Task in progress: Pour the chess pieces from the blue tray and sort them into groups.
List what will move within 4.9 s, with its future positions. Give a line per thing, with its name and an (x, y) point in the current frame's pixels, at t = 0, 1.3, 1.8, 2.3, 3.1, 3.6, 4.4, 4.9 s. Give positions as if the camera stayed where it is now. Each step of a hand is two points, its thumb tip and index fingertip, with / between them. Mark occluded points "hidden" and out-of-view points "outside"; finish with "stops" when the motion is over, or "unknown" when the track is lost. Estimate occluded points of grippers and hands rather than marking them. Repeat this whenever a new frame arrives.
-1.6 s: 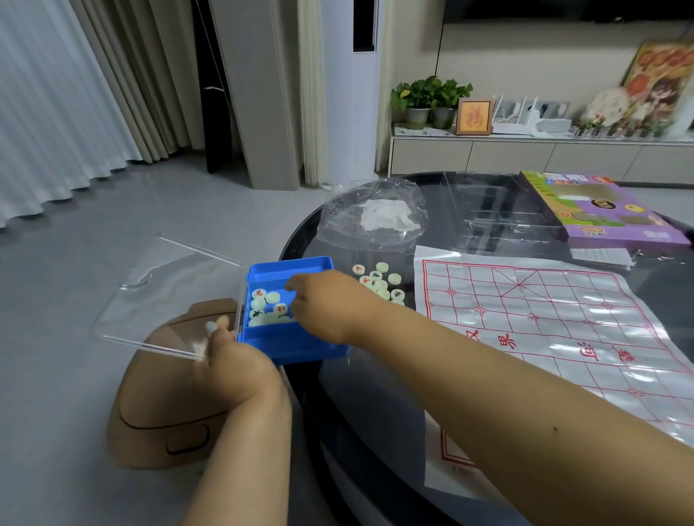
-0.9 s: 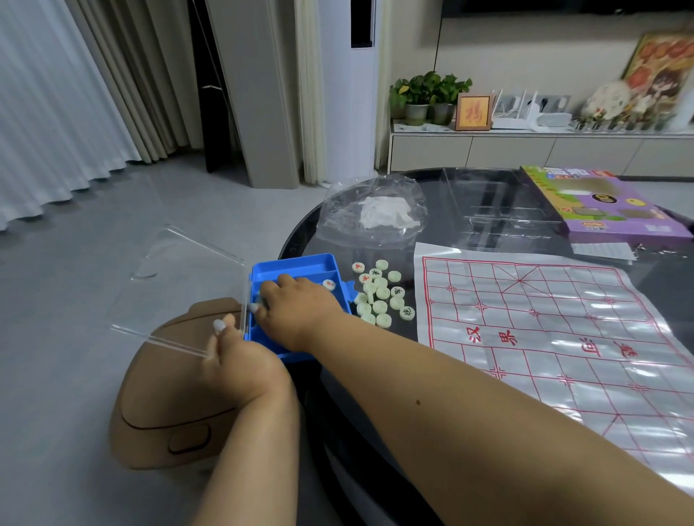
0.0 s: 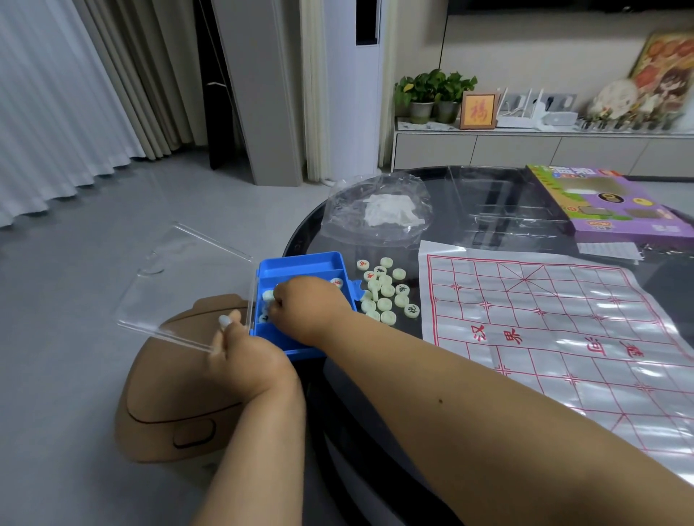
blue plastic tray with clear lid: (307, 305) (287, 303) (288, 303) (289, 304) (289, 303) (289, 304) (295, 307) (278, 304)
left hand: (226, 319)/(232, 309) (205, 316)/(215, 308) (206, 313)/(217, 306) (208, 313)/(221, 308) (212, 312)/(226, 307) (207, 313)/(222, 306) (218, 316)/(226, 313) (202, 318)/(212, 312)
right hand: (273, 297)/(288, 311) (349, 267)/(350, 275) (381, 251)/(358, 250) (351, 277)/(354, 273) (318, 275)/(297, 271) (315, 290)/(294, 281) (247, 306)/(272, 318) (307, 248)/(326, 270)

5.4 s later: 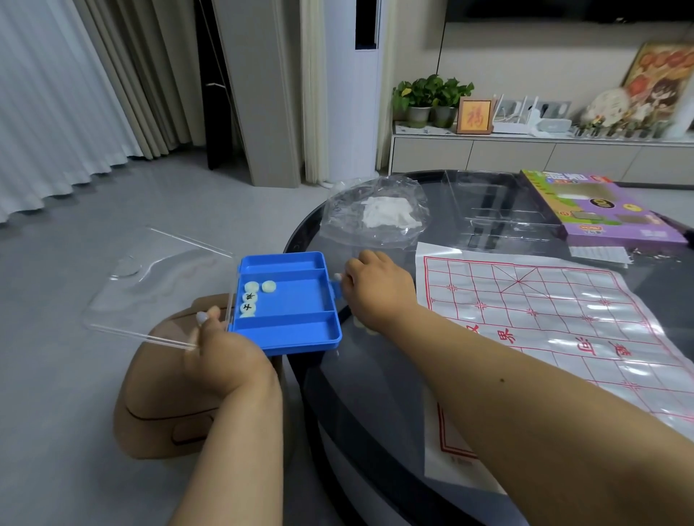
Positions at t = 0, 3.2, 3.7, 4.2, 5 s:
left hand: (201, 315)/(216, 307) (203, 323)/(198, 292) (212, 311)/(223, 307) (211, 312)/(225, 307) (216, 317)/(224, 310)
right hand: (341, 268)/(351, 271) (236, 300)/(280, 322) (279, 236)/(302, 268) (326, 259)/(349, 276) (259, 307)/(280, 306)

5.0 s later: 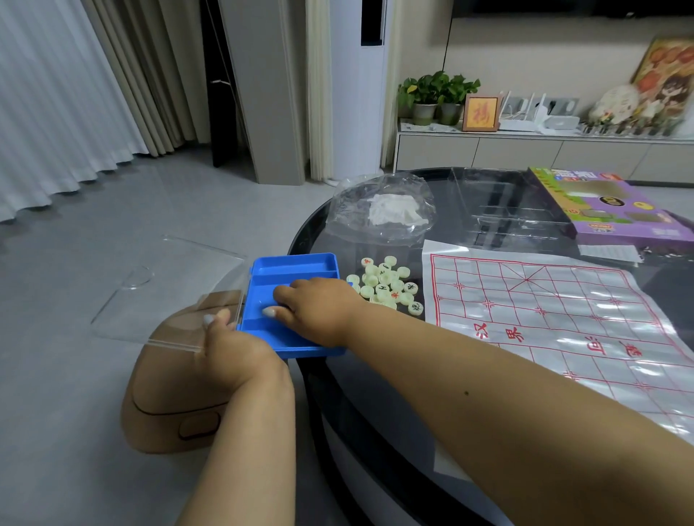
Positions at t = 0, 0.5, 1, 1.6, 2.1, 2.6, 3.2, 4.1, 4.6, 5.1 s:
blue plastic tray with clear lid: (294, 305) (295, 303) (295, 299) (293, 300) (290, 298) (316, 263) (407, 190) (393, 210) stops
left hand: (223, 313)/(231, 306) (222, 308)/(230, 303) (222, 305)/(232, 303) (223, 307)/(234, 307) (221, 303)/(235, 301) (253, 272)/(264, 272) (365, 182)/(379, 186) (366, 194)/(373, 212) (375, 317)/(375, 298) (382, 332)/(373, 311)
right hand: (266, 304)/(286, 303) (271, 294)/(300, 307) (346, 260)/(358, 264) (352, 253)/(364, 261) (395, 221)/(392, 252) (369, 248)/(365, 268) (462, 187)/(444, 200) (463, 216)/(438, 244) (401, 310)/(395, 299) (395, 324)/(393, 316)

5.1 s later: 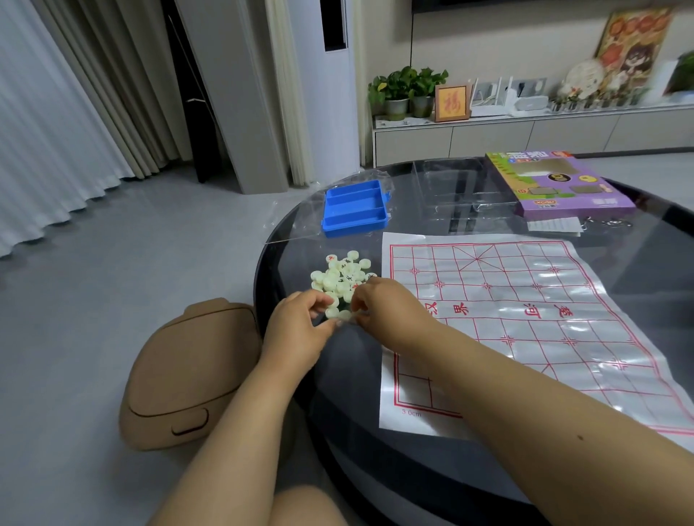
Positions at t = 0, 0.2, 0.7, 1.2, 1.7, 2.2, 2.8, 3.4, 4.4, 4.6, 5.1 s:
round pale chess piece with red character: (331, 312) (328, 316) (323, 310) (322, 315) (320, 320) stops
round pale chess piece with red character: hidden hidden hidden hidden (352, 312) (355, 313) (369, 316) stops
round pale chess piece with red character: hidden hidden hidden hidden hidden hidden (330, 298) (321, 303) (322, 313) stops
round pale chess piece with black character: hidden hidden hidden hidden hidden hidden (347, 289) (341, 299) (333, 306) stops
left hand: (342, 320)/(333, 301) (341, 321)/(336, 302) (321, 302)/(324, 299) (319, 305)/(334, 289) (332, 312)/(331, 302) (326, 304)/(326, 306) (336, 301)/(329, 292) (318, 289)/(301, 313) (303, 285)/(297, 299) (307, 285)/(300, 291) (328, 286)/(331, 274)
right hand: (352, 311)/(352, 304) (352, 310)/(349, 306) (358, 301)/(351, 298) (331, 319)/(338, 306) (339, 324)/(335, 300) (347, 311)/(349, 306) (354, 290)/(352, 278) (353, 291)/(361, 301) (346, 290)/(358, 297) (346, 286)/(357, 296) (341, 283)/(338, 279)

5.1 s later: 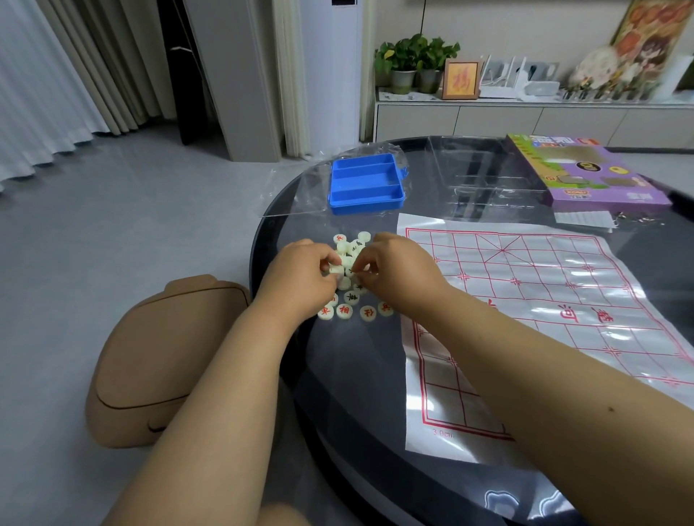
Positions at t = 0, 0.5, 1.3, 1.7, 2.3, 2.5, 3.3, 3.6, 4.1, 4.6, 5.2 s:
left hand: (338, 270)/(341, 257) (311, 246)/(314, 250) (316, 258)/(331, 238) (322, 259)/(327, 253) (300, 252)/(312, 245) (316, 262)/(323, 252) (310, 282)/(324, 268) (308, 280)/(318, 268) (311, 262)/(312, 271) (311, 269)/(308, 259) (326, 277)/(347, 264)
right hand: (353, 269)/(349, 264) (342, 280)/(350, 275) (346, 266)/(343, 258) (335, 265)/(337, 259) (347, 256)/(340, 245) (346, 264)/(331, 252) (320, 252)/(310, 247) (314, 245)/(318, 250) (342, 243)/(328, 245) (370, 247)/(330, 244) (381, 261)/(346, 264)

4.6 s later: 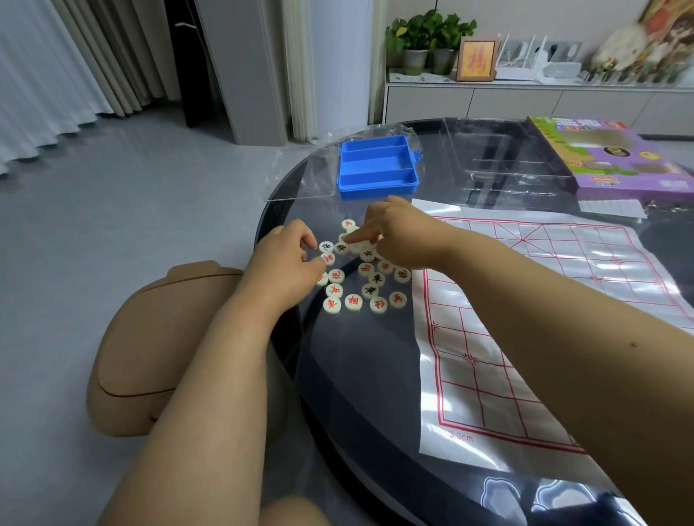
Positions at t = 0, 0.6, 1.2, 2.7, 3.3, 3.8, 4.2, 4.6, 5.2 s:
round pale chess piece with red character: (334, 291) (335, 297) hidden (324, 306) stops
round pale chess piece with red character: (336, 275) (342, 284) hidden (329, 293) stops
left hand: (318, 257)/(315, 246) (334, 265)/(357, 252) (357, 258)/(368, 268) (326, 225)/(346, 242) (333, 228)/(352, 243) (298, 218)/(333, 246) (304, 218)/(337, 250) stops
right hand: (381, 235)/(338, 231) (393, 250)/(355, 252) (417, 244)/(388, 257) (383, 249)/(364, 240) (366, 255)/(367, 254) (353, 270)/(341, 257) (376, 250)/(369, 241) (383, 264)/(398, 245) (405, 257)/(386, 259)

